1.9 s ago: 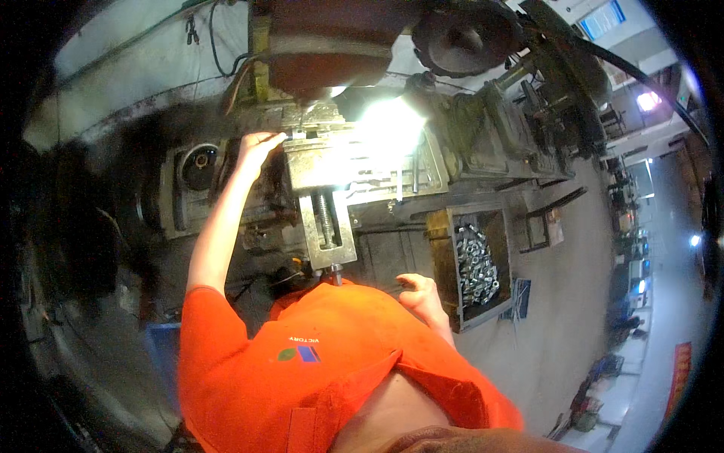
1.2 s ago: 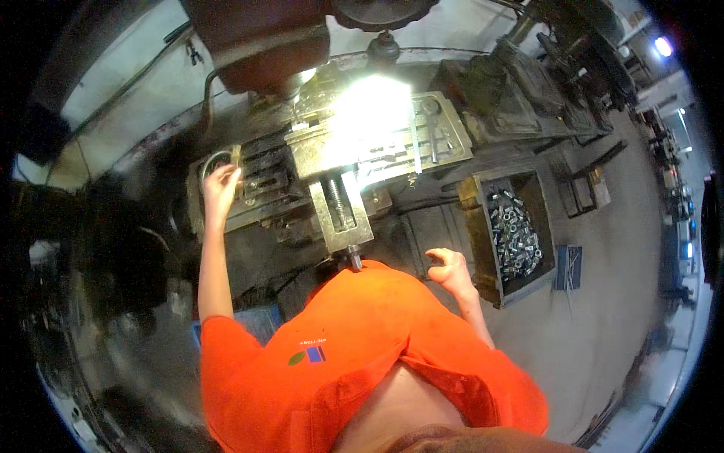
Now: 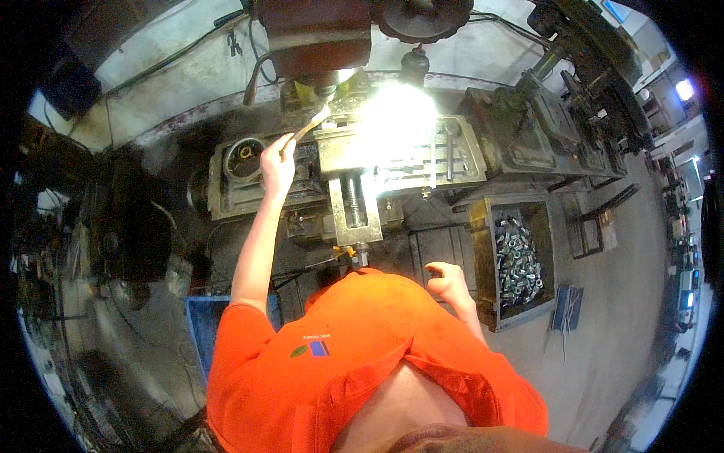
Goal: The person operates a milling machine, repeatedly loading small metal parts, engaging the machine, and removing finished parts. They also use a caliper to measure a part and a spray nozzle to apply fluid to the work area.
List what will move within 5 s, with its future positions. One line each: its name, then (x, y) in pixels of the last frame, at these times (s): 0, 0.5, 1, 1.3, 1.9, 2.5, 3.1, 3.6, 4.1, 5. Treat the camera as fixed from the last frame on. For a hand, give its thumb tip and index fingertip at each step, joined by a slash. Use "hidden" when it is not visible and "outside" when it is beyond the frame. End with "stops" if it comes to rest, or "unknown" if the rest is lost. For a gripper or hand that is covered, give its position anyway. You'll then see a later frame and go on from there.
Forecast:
wooden-handled brush: (308, 128) (308, 128) (293, 137) (252, 156) (258, 159) stops
long metal feed lever: outside outside outside outside outside (571, 57) (529, 120) (519, 119) (503, 127) (501, 131)
left hand: (292, 141)/(291, 135) (292, 141)/(291, 136) (274, 154)/(275, 148) (248, 174)/(244, 167) (297, 152)/(298, 133) (316, 144)/(321, 126) (322, 144)/(321, 128) (320, 144)/(319, 128) (318, 143)/(319, 127) (292, 278)/(293, 273)
right hand: (433, 280)/(429, 266) (438, 281)/(435, 267) (440, 281)/(437, 267) (439, 278)/(434, 264) (481, 242)/(478, 222) unknown

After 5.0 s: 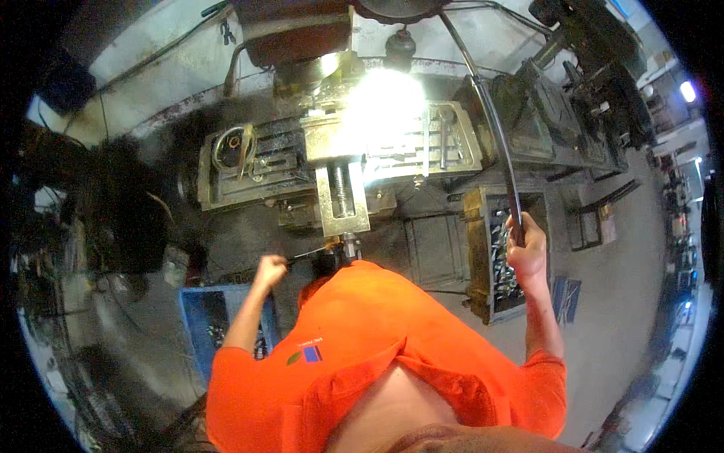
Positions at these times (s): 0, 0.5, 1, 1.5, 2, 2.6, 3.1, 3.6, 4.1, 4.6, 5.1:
long metal feed lever: (493, 119) (489, 119) (487, 121) (482, 118) (480, 119) (460, 110) (446, 100) (521, 127) outside stops
small shiny metal fitting: (317, 114) (317, 114) (317, 114) (317, 114) (317, 114) (317, 114) (317, 114) (307, 116) (313, 113) (307, 139) (421, 200)
left hand: (284, 267)/(285, 261) (301, 321)/(297, 318) (303, 327)/(298, 325) (304, 328)/(300, 326) (305, 330)/(300, 329) (298, 332)/(293, 330) (284, 202)/(288, 199) (298, 116)/(300, 119) (306, 112)/(309, 113) (301, 137)/(304, 136) (399, 201)/(396, 198)
right hand: (512, 243)/(510, 230) (502, 245)/(502, 228) (498, 242)/(498, 225) (494, 237)/(493, 221) (486, 234)/(489, 220) (466, 214)/(469, 205) (450, 190)/(453, 182) (565, 264)/(574, 237) (582, 304)/(588, 287) (463, 247)/(459, 227) (398, 247)/(400, 219)

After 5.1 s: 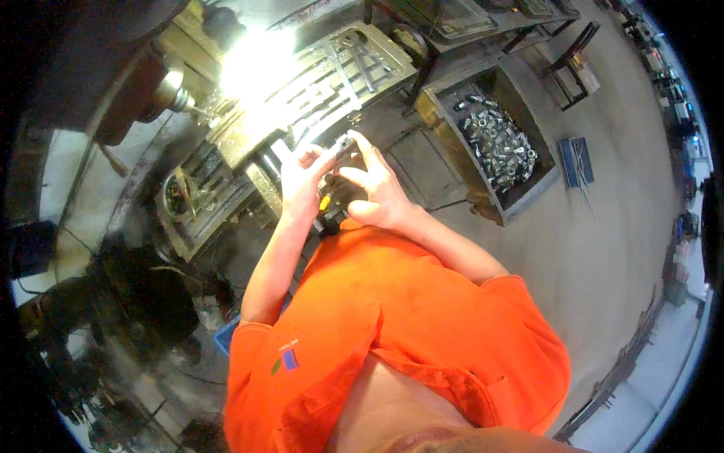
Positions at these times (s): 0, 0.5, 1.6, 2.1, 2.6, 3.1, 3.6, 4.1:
small shiny metal fitting: (342, 146) (389, 143) hidden hidden hidden hidden hidden hidden
small shiny metal fitting: hidden hidden hidden hidden hidden (218, 226) (222, 124) (225, 122)
left hand: (332, 155)/(328, 154) (377, 155)/(367, 153) (240, 296)/(232, 287) (294, 335)/(286, 334) (295, 329)/(291, 334) (201, 225)/(204, 221) (213, 130)/(216, 126) (215, 128)/(216, 126)
right hand: (354, 202)/(341, 172) (393, 189)/(386, 167) (451, 136)/(448, 118) (403, 156)/(388, 147) (413, 172)/(404, 161) (409, 179)/(401, 168) (438, 204)/(434, 191) (433, 209)/(429, 197)

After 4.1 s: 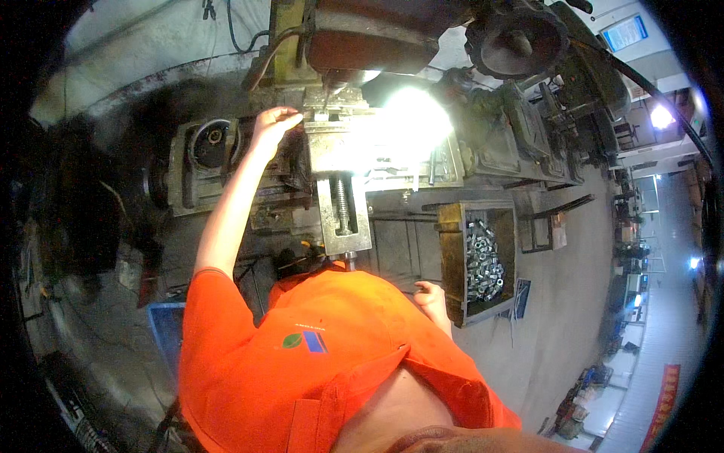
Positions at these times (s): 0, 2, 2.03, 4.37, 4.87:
long metal feed lever: (641, 79) (641, 79) (641, 79) hidden (544, 172)
left hand: (299, 115)/(299, 114) (226, 171)/(216, 151) (223, 170)/(216, 152) (299, 136)/(304, 113) (306, 133)/(306, 113)
right hand: (420, 294)/(418, 283) (416, 280)/(413, 268) (417, 279)/(414, 267) unknown

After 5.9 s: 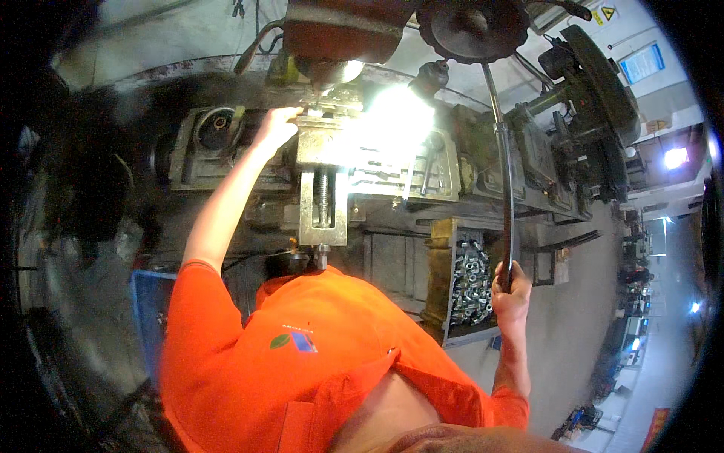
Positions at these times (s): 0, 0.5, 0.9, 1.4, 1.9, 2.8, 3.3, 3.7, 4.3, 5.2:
long metal feed lever: (506, 168) (489, 157) (478, 152) (470, 151) (464, 148) (450, 139) (435, 129) (454, 143) hidden hidden
small shiny metal fitting: (312, 113) (316, 114) (316, 114) (316, 114) (316, 114) (316, 114) (316, 114) (316, 114) (315, 114) (396, 232)
left hand: (291, 127)/(297, 110) (245, 236)/(251, 224) (252, 292)/(255, 286) (253, 293)/(255, 287) (253, 293)/(258, 286) (253, 291)/(257, 285) (247, 216)/(253, 210) (278, 121)/(280, 118) (305, 107)/(306, 109) (362, 224)/(364, 220)
right hand: (498, 287)/(498, 277) (487, 285)/(487, 270) (479, 281)/(480, 268) (472, 278)/(473, 263) (466, 275)/(470, 259) (449, 258)/(455, 247) (429, 229)/(435, 222) (447, 248)/(452, 236) (567, 377)/(587, 359) (371, 274)/(372, 246)

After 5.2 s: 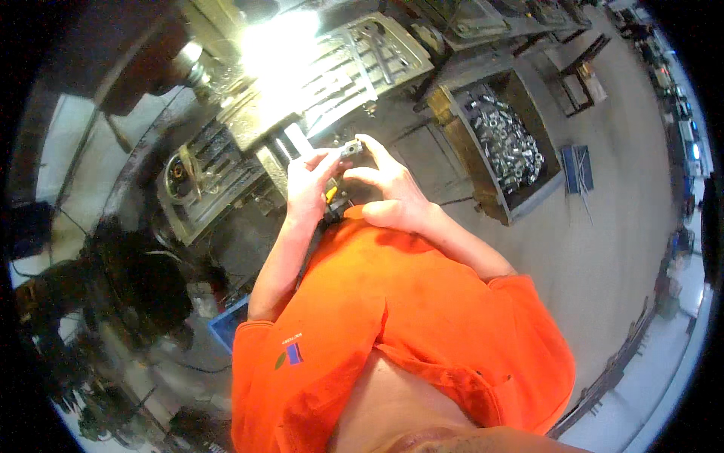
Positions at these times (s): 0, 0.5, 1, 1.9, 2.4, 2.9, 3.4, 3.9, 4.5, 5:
small shiny metal fitting: (351, 148) (400, 156) (441, 150) hidden hidden hidden hidden hidden hidden hidden
small shiny metal fitting: hidden hidden hidden hidden hidden hidden (274, 211) (303, 182) (227, 112) (235, 104)
left hand: (335, 157)/(336, 152) (381, 170)/(372, 167) (382, 179)/(375, 178) (251, 322)/(244, 319) (306, 336)/(299, 332) (307, 338)/(300, 338) (267, 221)/(264, 219) (298, 191)/(295, 177) (219, 118)/(220, 114) (228, 111)/(228, 107)
right hand: (371, 200)/(351, 174) (394, 207)/(385, 179) (440, 183)/(430, 164) (501, 115)/(504, 116) (484, 110)/(481, 106) (474, 107)/(468, 95) (357, 201)/(327, 197) (334, 198)/(314, 196) (421, 172)/(404, 159) (430, 185)/(420, 170)

